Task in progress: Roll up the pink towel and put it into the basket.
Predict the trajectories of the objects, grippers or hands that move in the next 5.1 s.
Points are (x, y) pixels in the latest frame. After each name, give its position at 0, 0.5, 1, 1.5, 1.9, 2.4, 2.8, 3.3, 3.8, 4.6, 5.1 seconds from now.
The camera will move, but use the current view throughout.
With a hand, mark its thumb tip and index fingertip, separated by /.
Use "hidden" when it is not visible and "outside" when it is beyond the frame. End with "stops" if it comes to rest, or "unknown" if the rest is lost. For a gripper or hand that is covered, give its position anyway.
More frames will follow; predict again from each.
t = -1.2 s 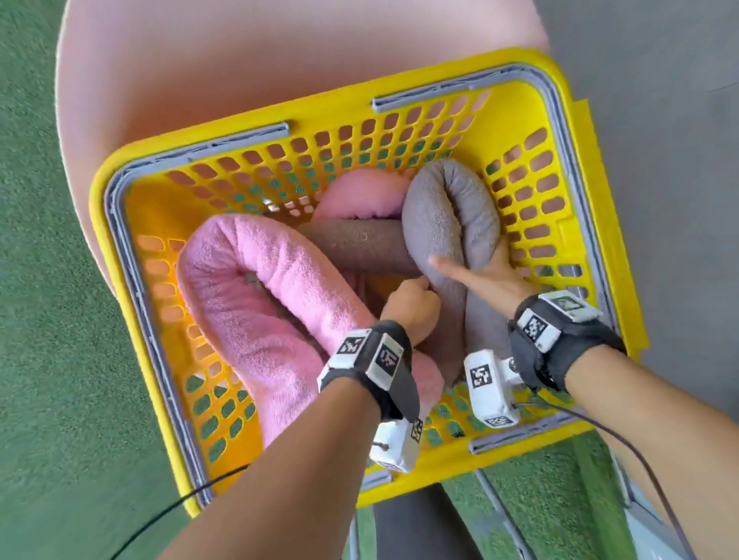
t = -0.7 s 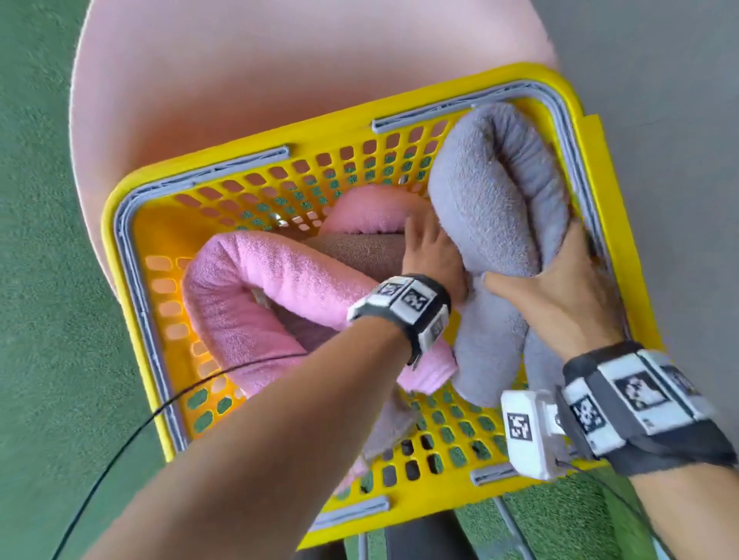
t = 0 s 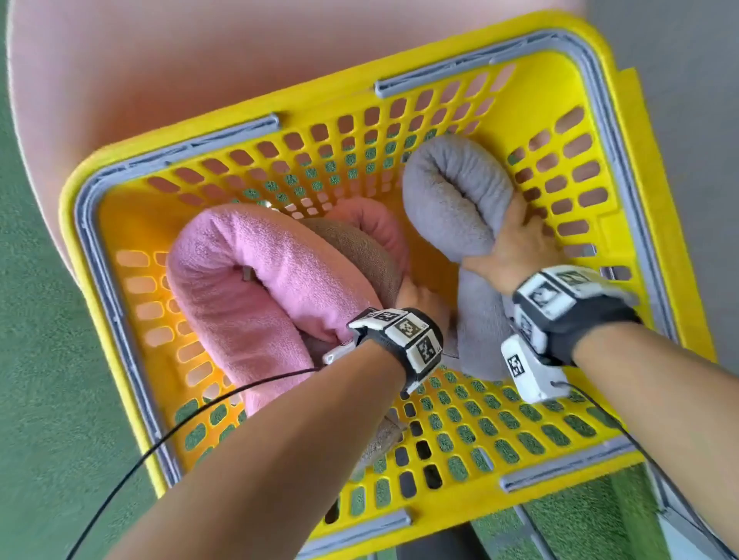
rolled grey towel: (468, 237) (439, 241) (427, 248) (427, 248) hidden hidden hidden hidden hidden hidden hidden
rolled bright pink towel: (266, 294) (266, 294) (267, 308) (281, 302) (375, 268) (487, 232) (394, 232) stops
loosely rolled brownish-grey towel: (364, 260) (369, 266) (325, 416) (325, 416) (453, 409) (308, 296) (323, 275) (310, 287) (501, 232) (499, 246) (499, 246)
rolled salmon pink towel: (372, 225) (370, 225) (354, 230) (354, 230) (354, 230) (354, 230) (354, 230) (354, 230) (354, 230) (294, 280) (334, 272)
left hand: (438, 321)/(429, 321) (436, 336)/(435, 326) (274, 354)/(230, 341) (289, 365)/(231, 363) (369, 367)/(305, 358) (504, 283)/(438, 285) (302, 311)/(243, 303) (323, 312)/(276, 315) (433, 308)/(433, 307) (292, 313)/(251, 321) (312, 301)/(287, 287)
right hand: (455, 263)/(519, 192) (422, 275)/(479, 225) (326, 337)/(365, 280) (335, 326)/(364, 276) (450, 303)/(461, 263) (537, 249)/(568, 204) (369, 309)/(399, 283) (344, 309)/(373, 263) (401, 273)/(385, 250) (311, 305)/(343, 265) (351, 296)/(384, 274)

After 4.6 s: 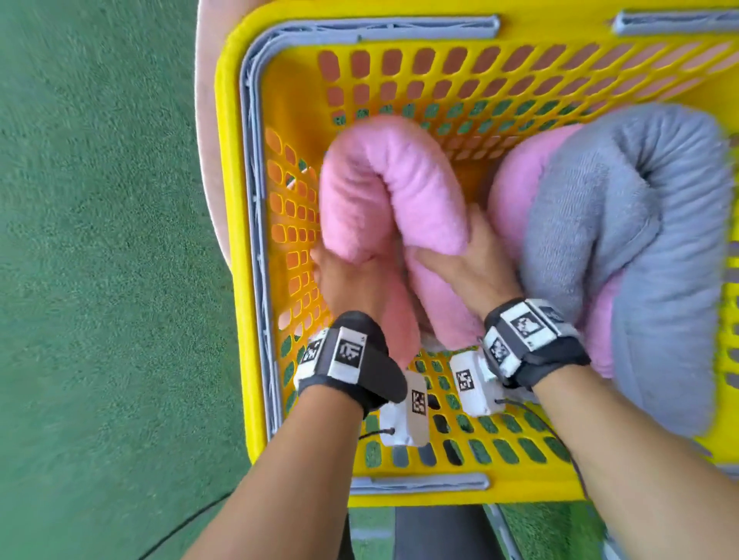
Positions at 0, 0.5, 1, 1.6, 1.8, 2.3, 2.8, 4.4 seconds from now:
rolled bright pink towel: (522, 196) (522, 196) (522, 196) (522, 196) (522, 196) (522, 196) (522, 196) (552, 221)
loosely rolled brownish-grey towel: (635, 242) (635, 242) (635, 242) (635, 242) (635, 242) (607, 234) (584, 248) (379, 235)
rolled salmon pink towel: (393, 219) (420, 226) (411, 221) (398, 220) (398, 220) (402, 225) (402, 225) hidden
left hand: (379, 253)/(328, 250) (393, 248)/(368, 227) (439, 221)/(420, 250) (415, 225)/(415, 235) (418, 216)/(421, 231) (531, 269)/(507, 258) (576, 283)/(528, 256) (544, 257)/(547, 280)
right hand: (410, 250)/(446, 220) (427, 255)/(461, 244) (441, 240)/(445, 240) (434, 242)/(448, 231) (428, 251)/(448, 234) (642, 266)/(662, 236) (602, 284)/(644, 268) (524, 224)/(512, 245)

